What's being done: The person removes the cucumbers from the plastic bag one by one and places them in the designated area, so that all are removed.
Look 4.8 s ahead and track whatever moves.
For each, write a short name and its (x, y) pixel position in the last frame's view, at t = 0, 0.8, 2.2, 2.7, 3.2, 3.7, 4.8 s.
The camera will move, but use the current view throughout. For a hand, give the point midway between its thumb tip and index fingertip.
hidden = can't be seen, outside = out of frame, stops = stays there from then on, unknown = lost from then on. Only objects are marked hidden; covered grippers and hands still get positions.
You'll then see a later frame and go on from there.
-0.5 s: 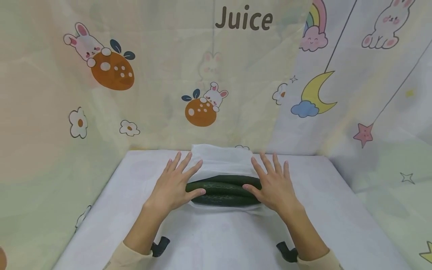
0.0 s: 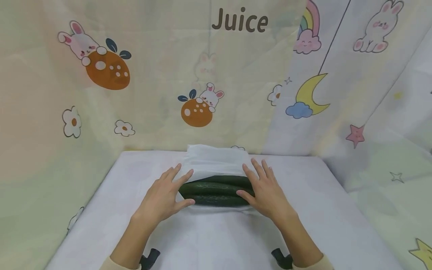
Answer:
dark green cucumber: (218, 188) (218, 188) (220, 189) (219, 189) (219, 190) (214, 186) (225, 162)
left hand: (194, 187) (181, 196) (172, 193) (166, 196) (165, 195) (164, 193) (162, 198)
right hand: (243, 180) (226, 190) (220, 191) (220, 191) (219, 192) (220, 189) (235, 167)

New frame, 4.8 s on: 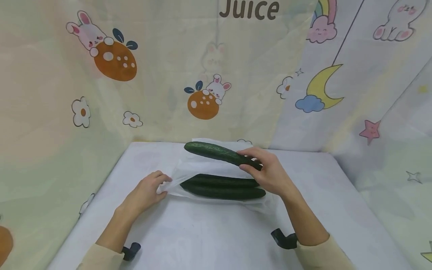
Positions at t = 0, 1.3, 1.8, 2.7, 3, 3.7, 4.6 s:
dark green cucumber: (229, 156) (294, 161) (318, 172) (335, 189) (335, 190) (337, 194) (337, 194)
right hand: (240, 162) (298, 162) (322, 172) (343, 189) (343, 189) (320, 174) (273, 167)

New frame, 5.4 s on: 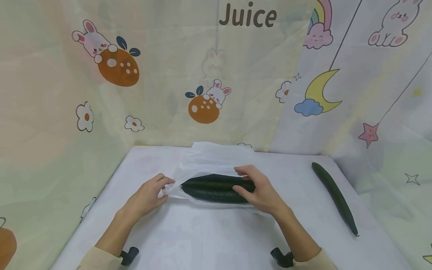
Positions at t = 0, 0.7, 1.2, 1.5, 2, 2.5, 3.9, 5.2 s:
white plastic bag: (222, 167) (222, 166) (222, 167) (222, 167) (222, 166) (223, 167) (220, 167) (198, 168)
dark green cucumber: (224, 196) (224, 196) (223, 195) (223, 196) (223, 196) (223, 197) (223, 197) (210, 157)
right hand: (236, 181) (220, 191) (220, 192) (219, 193) (217, 198) (217, 199) (222, 201) (218, 168)

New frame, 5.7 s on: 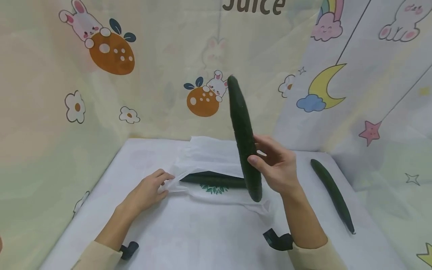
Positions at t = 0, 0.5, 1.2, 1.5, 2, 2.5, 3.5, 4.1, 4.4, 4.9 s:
dark green cucumber: (244, 139) (289, 157) (316, 189) (317, 193) (318, 196) (316, 196) (322, 202) stops
left hand: (170, 187) (171, 187) (173, 187) (175, 185) (180, 173) (182, 175) (181, 166) (178, 168) stops
right hand: (251, 148) (292, 151) (316, 174) (317, 180) (316, 184) (315, 184) (281, 166) (235, 178) (224, 183) (216, 182)

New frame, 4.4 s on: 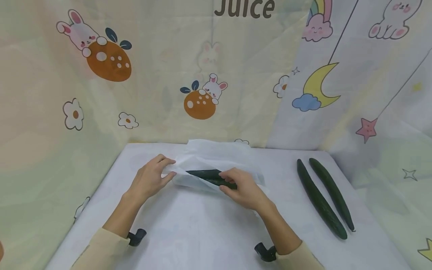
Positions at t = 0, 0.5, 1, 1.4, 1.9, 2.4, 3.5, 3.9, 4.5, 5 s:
right hand: (221, 184) (214, 183) (221, 177) (225, 173) (221, 174) (219, 174) (225, 175) (227, 177) (227, 182) (225, 182)

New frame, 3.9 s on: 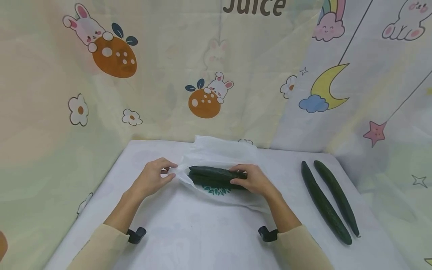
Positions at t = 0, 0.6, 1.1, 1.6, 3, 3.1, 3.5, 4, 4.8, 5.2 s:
white plastic bag: (221, 160) (222, 162) (222, 160) (213, 165) (224, 169) (224, 169) (224, 169) (223, 170) stops
dark green cucumber: (225, 175) (225, 177) (226, 179) (234, 168) (285, 175) (288, 177) (298, 186) (303, 192) (300, 195) (300, 197)
left hand: (176, 172) (176, 169) (176, 173) (180, 179) (180, 189) (180, 190) (180, 190) (180, 190) (183, 189) (182, 193)
right hand: (231, 177) (231, 183) (230, 183) (235, 169) (284, 168) (287, 170) (298, 176) (305, 182) (302, 187) (301, 187)

